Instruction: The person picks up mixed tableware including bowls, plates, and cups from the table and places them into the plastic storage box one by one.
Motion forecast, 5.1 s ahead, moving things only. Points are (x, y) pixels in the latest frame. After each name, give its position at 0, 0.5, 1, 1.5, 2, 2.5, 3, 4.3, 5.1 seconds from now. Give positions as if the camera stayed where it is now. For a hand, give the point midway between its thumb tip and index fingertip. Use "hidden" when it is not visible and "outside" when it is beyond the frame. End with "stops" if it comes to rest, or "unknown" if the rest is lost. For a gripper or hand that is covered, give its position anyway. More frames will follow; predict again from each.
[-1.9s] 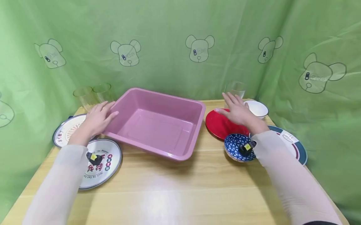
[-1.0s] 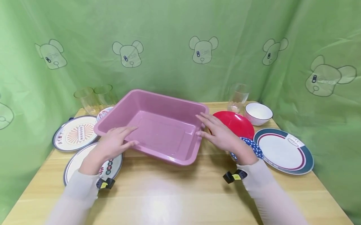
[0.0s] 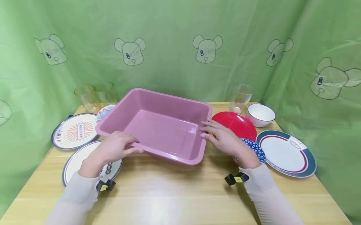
pink plastic storage box: (160, 126) (161, 125) (161, 125) (162, 124) (165, 123) (168, 122) (170, 121) (172, 120) (173, 119)
left hand: (150, 146) (147, 139) (138, 140) (141, 142) (146, 142) (152, 143) (157, 141) (129, 122) (131, 121)
right hand: (209, 133) (213, 130) (200, 154) (202, 157) (208, 153) (215, 148) (219, 144) (228, 125) (229, 124)

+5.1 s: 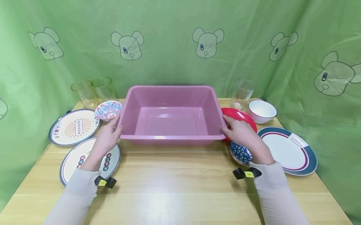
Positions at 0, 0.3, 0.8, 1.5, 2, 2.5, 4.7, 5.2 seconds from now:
pink plastic storage box: (171, 116) (171, 117) (171, 120) (172, 123) (172, 126) stops
left hand: (129, 119) (129, 121) (130, 120) (131, 125) stops
right hand: (229, 122) (230, 123) (231, 122) (231, 127) (233, 129) (252, 118) unknown

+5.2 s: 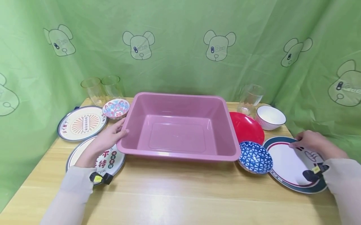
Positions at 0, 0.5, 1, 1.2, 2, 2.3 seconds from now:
white plate with teal rim: hidden (300, 163) (307, 151) (304, 143) (287, 109) (276, 103)

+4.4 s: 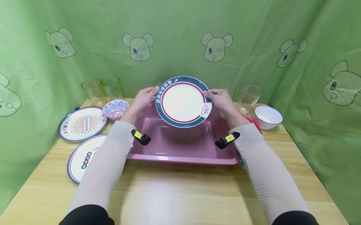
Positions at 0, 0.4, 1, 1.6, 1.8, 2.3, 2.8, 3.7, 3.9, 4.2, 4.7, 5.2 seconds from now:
white plate with teal rim: (184, 102) (179, 107) (176, 114) (175, 122) (174, 126) (174, 133) (174, 135) stops
left hand: (168, 88) (167, 93) (166, 101) (166, 108) (167, 112) (166, 120) (166, 124) (165, 125) (165, 122) (167, 117) (159, 108) (147, 104)
right hand: (212, 94) (206, 99) (202, 107) (201, 118) (202, 123) (202, 129) (203, 131) (205, 130) (209, 128) (209, 123) (211, 114) (230, 107)

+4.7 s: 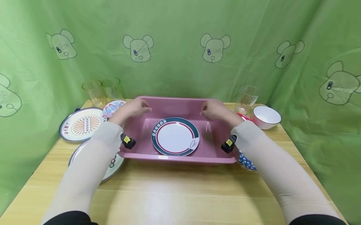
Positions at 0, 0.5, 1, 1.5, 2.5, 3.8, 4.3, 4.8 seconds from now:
red plate: (244, 117) (244, 117) (244, 117) (244, 117) (236, 126) (238, 125) (238, 122) (242, 116)
left hand: (159, 108) (147, 104) (137, 112) (139, 117) stops
right hand: (210, 114) (228, 107) (247, 109) (260, 120) (262, 133) (263, 130) (261, 122) (265, 111)

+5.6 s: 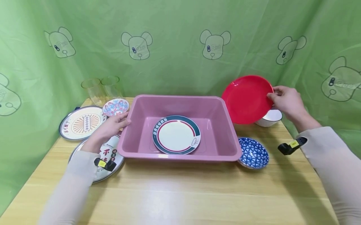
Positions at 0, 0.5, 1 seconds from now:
red plate: (247, 100) (251, 89) (244, 83)
left hand: (140, 116) (140, 111) (142, 100)
right hand: (275, 93) (281, 81) (276, 74)

